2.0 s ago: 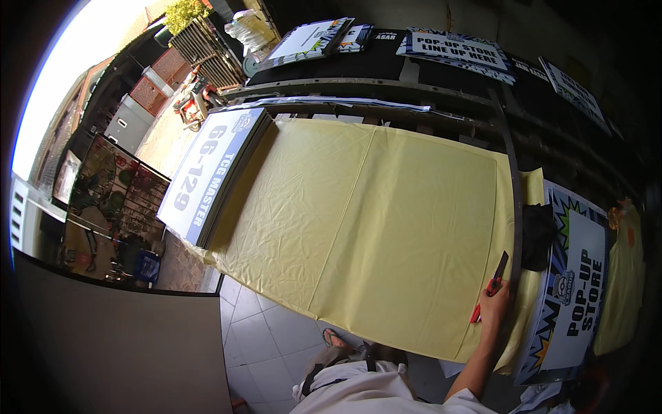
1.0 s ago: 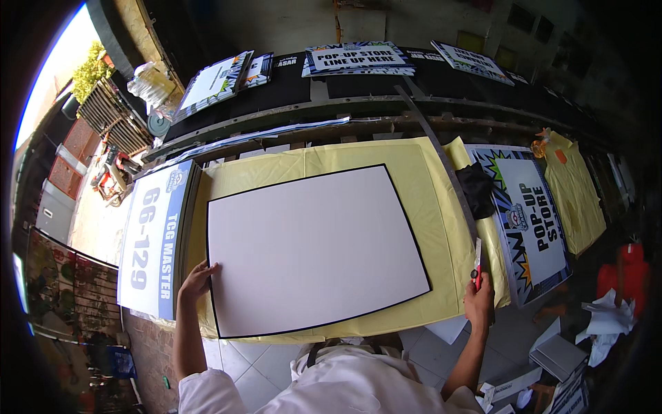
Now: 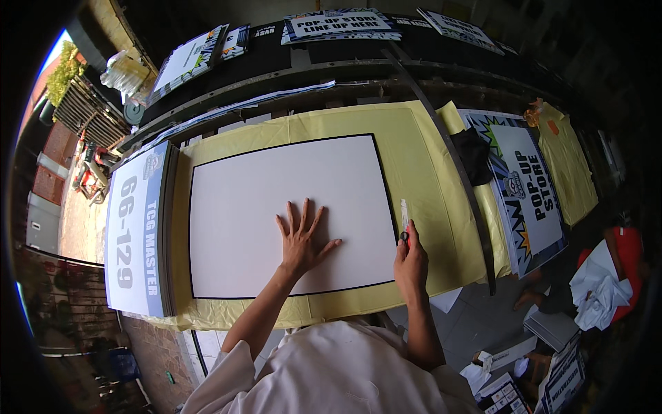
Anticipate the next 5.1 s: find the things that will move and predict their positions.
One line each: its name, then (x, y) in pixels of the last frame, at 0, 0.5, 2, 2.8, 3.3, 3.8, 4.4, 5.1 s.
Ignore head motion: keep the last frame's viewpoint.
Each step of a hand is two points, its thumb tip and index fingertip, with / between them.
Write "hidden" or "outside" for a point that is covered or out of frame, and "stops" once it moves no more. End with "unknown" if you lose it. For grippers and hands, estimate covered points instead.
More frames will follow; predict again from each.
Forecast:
red utility knife: (404, 234) (393, 177) (378, 154) (395, 224) (407, 287) (429, 296) (417, 140) (390, 126)
left hand: (337, 243)/(320, 208) (368, 200)/(359, 168) (373, 169)/(369, 146) (379, 173)/(369, 144) (381, 174)/(368, 142) (371, 164)/(369, 142) (376, 170)/(366, 144) (378, 170)/(366, 144)
right hand: (401, 241)/(411, 221) (391, 185)/(397, 169) (379, 166)/(380, 149) (399, 242)/(399, 218) (408, 311)/(411, 287) (432, 307)/(436, 291) (406, 154)/(422, 145) (387, 145)/(395, 125)

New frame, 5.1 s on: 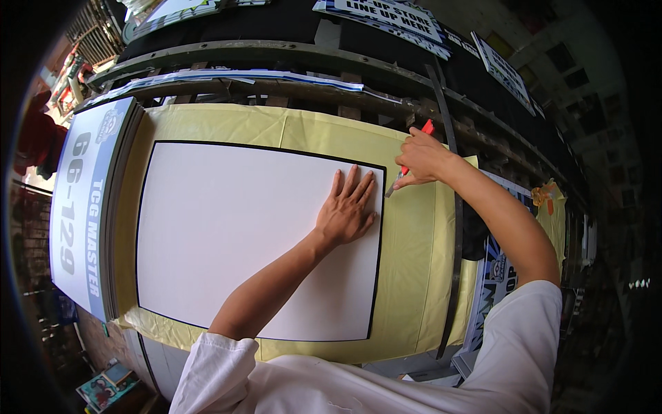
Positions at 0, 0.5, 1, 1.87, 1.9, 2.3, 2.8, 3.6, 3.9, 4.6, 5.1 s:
red utility knife: (407, 166) (403, 165) (398, 151) (395, 129) (396, 127) (407, 114) (393, 169) (501, 405) outside outside (510, 395)
long thin trimmed strip: hidden hidden hidden hidden hidden (380, 254) (379, 250) (439, 366) outside (443, 413) outside
right hand: (395, 189)/(412, 166) (393, 189)/(406, 164) (393, 181)/(402, 157) (394, 156)/(401, 135) (394, 154)/(402, 134) (386, 127)/(409, 119) (385, 170)/(389, 165) (495, 400)/(516, 384) outside outside (501, 405)/(504, 388)

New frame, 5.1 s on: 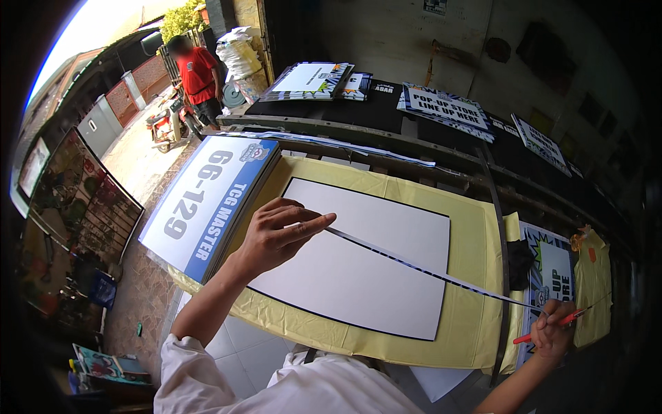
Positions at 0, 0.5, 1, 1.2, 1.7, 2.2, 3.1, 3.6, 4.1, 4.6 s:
red utility knife: (555, 324) (507, 235) (433, 164) (422, 158) (420, 158) (389, 251) (310, 315) (286, 291) (284, 291) (293, 294)
long thin trimmed strip: (429, 272) (351, 195) (336, 137) (340, 138) (344, 143) hidden hidden hidden hidden hidden
left hand: (321, 232)/(335, 218) (274, 189)/(279, 178) (292, 141)/(291, 142) (302, 139)/(299, 137) (306, 144)/(297, 136) (291, 249)/(298, 235) (303, 270)/(315, 241) (297, 273)/(308, 246) (298, 273)/(309, 246) unknown
right hand: (552, 335)/(549, 320) (481, 236)/(485, 229) (417, 168)/(422, 172) (410, 164)/(414, 164) (410, 167)/(420, 163) (384, 250)/(387, 244) (316, 322)/(310, 305) (297, 301)/(273, 285) (296, 302)/(272, 285) (305, 305)/(283, 288)

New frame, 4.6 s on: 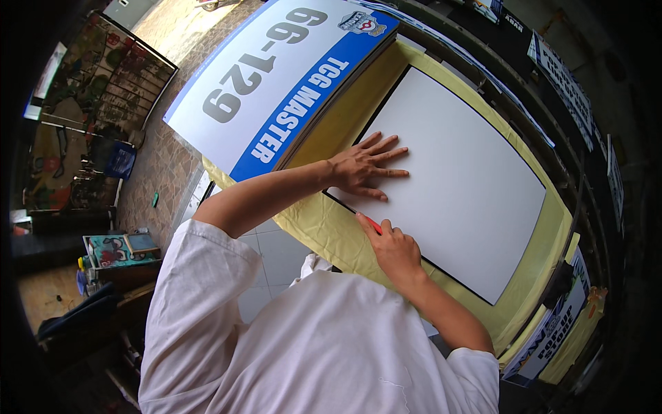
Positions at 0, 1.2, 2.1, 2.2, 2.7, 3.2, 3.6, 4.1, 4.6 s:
red utility knife: (372, 224) (420, 255) (450, 276) (456, 281) (474, 295) (496, 312) (506, 318) (514, 306) (451, 314)
right hand: (382, 241)/(362, 214) (427, 270)/(413, 246) (455, 291)/(442, 268) (460, 294)/(447, 272) (478, 305)/(468, 287) (499, 321)/(490, 305) (509, 327)/(501, 311) (507, 309)/(514, 304) (452, 316)/(461, 318)

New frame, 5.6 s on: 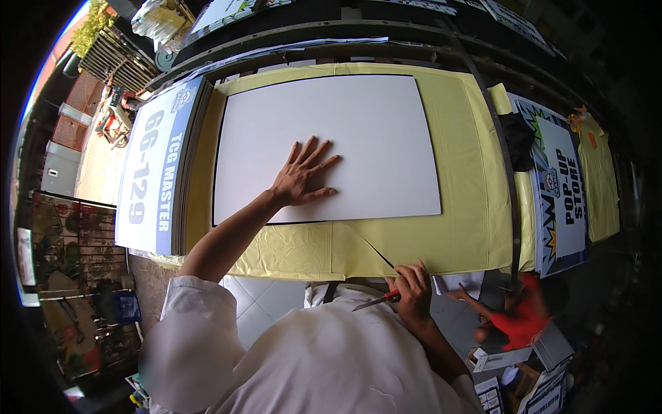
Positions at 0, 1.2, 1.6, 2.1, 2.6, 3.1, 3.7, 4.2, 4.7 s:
red utility knife: (385, 298) (415, 232) (281, 239) (255, 227) (254, 227) (286, 225) (390, 224) (412, 242) (367, 283)
left hand: (333, 192)/(339, 155) (317, 174)/(316, 139) (257, 187)/(255, 158) (261, 191)/(262, 162) (260, 190)/(264, 165) stops
right hand: (390, 282)/(399, 284) (391, 247)/(412, 247) (290, 248)/(272, 232) (269, 234)/(243, 223) (268, 234)/(243, 223) (301, 232)/(271, 221) (404, 232)/(373, 221) (410, 243)/(405, 229) (371, 296)/(370, 287)

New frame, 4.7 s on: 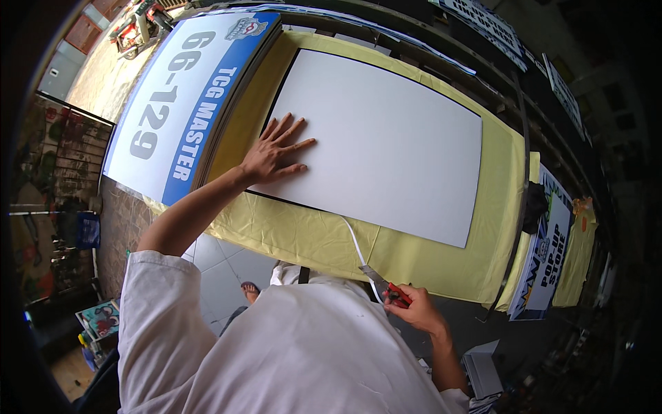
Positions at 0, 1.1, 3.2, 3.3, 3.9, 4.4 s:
white foam board with black border: (374, 140) (374, 140) (376, 154) (373, 154) (359, 154) (370, 161)
red utility knife: (389, 290) (435, 312) (509, 186) (508, 185) (417, 262) (430, 225)
thin curling edge strip: (355, 240) (318, 251) (465, 218) stops
right hand: (390, 303)/(390, 294) (404, 350)/(421, 321) (504, 197)/(510, 188) (502, 198)/(509, 192) (400, 261)/(404, 266) (416, 230)/(418, 237)

